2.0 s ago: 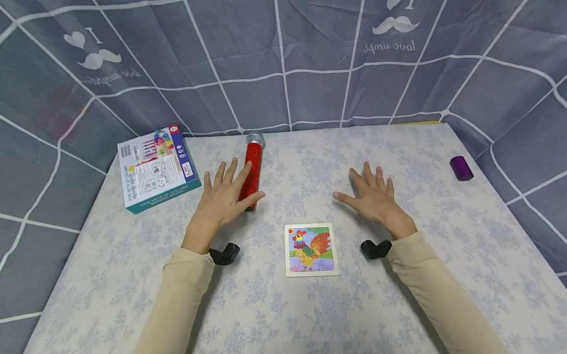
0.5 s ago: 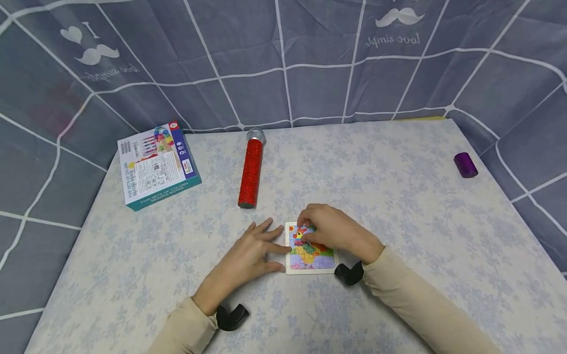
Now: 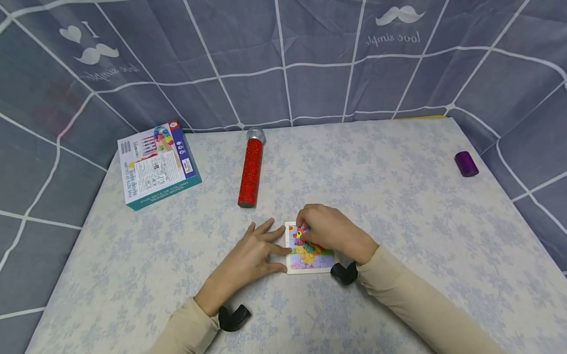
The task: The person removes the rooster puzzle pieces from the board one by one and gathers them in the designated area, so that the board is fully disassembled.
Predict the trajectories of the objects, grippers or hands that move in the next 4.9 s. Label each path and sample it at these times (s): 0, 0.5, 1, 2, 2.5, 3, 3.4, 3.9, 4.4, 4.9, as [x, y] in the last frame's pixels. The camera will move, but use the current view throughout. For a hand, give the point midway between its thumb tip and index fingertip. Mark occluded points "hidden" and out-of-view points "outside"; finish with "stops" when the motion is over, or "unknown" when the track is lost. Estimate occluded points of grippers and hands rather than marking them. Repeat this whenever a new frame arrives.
puzzle piece with sun and rooster face: [297, 234] [297, 235] [296, 234] [297, 233] [296, 232] [297, 232] [297, 231] [297, 231] [317, 222] [349, 218]
right hand: [297, 234] [297, 234] [297, 234] [296, 229] [294, 230] [295, 234] [295, 233] [294, 229] [314, 216] [345, 211]

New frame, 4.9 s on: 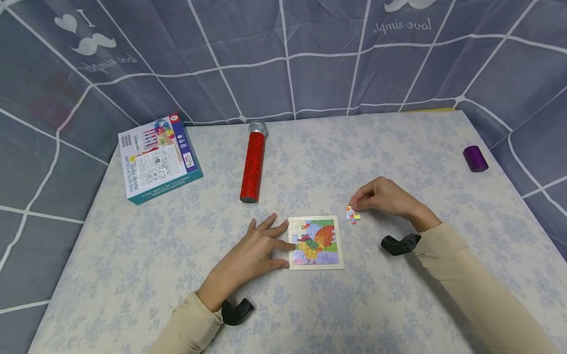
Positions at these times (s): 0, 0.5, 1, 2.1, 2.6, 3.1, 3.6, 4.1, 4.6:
puzzle piece with blue sky and red comb: [311, 227] [311, 227] [311, 227] [311, 227] [311, 227] [313, 225] [353, 217] [372, 214] [371, 214]
right hand: [349, 207] [350, 209] [334, 208] [308, 232] [310, 223] [315, 219] [352, 210] [371, 207] [371, 207]

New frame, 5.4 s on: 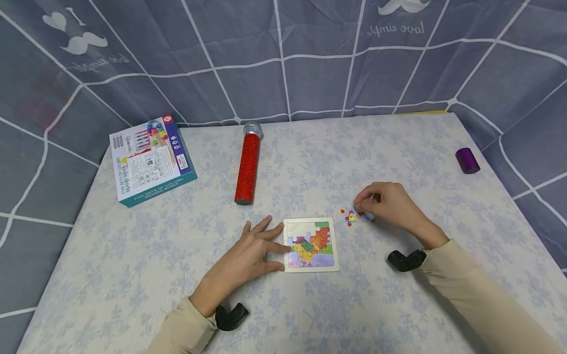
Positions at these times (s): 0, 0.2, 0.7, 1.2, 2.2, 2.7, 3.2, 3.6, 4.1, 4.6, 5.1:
green puzzle piece with red tail top: [322, 230] [322, 230] [323, 233] [324, 231] [342, 226] [380, 220] [390, 215] stops
right hand: [355, 206] [333, 216] [315, 224] [318, 225] [337, 219] [376, 214] [384, 206] [383, 210] [378, 205] [340, 221] [300, 242]

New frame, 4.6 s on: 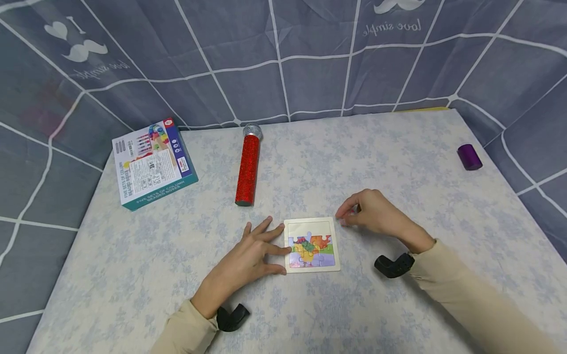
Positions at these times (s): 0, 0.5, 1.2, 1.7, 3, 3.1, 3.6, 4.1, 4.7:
puzzle piece with sky and rooster chest: [297, 245] [297, 245] [297, 245] [296, 245] [331, 240] [339, 238] [353, 236] stops
right hand: [339, 221] [300, 242] [299, 247] [299, 245] [336, 237] [343, 234] [357, 233] stops

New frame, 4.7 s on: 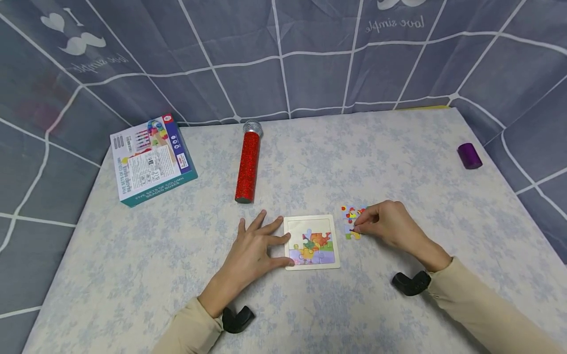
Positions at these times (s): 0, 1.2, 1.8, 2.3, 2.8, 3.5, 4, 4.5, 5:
puzzle piece with green rooster neck: [309, 242] [309, 242] [310, 241] [319, 241] [348, 237] [373, 232] stops
right hand: [354, 231] [312, 243] [313, 241] [322, 236] [351, 231] [375, 225] [373, 227] [360, 229] [328, 241]

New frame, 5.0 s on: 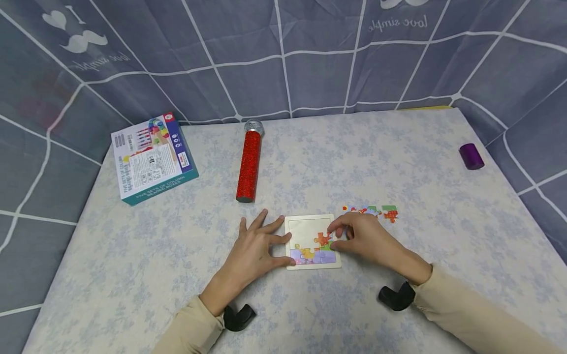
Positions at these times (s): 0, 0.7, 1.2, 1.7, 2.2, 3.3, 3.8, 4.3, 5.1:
puzzle piece with orange tail feathers: [323, 240] [323, 240] [325, 244] [326, 239] [358, 235] [391, 232] stops
right hand: [330, 241] [328, 243] [331, 245] [333, 239] [362, 232] [394, 227] [396, 228] [369, 232] [302, 255]

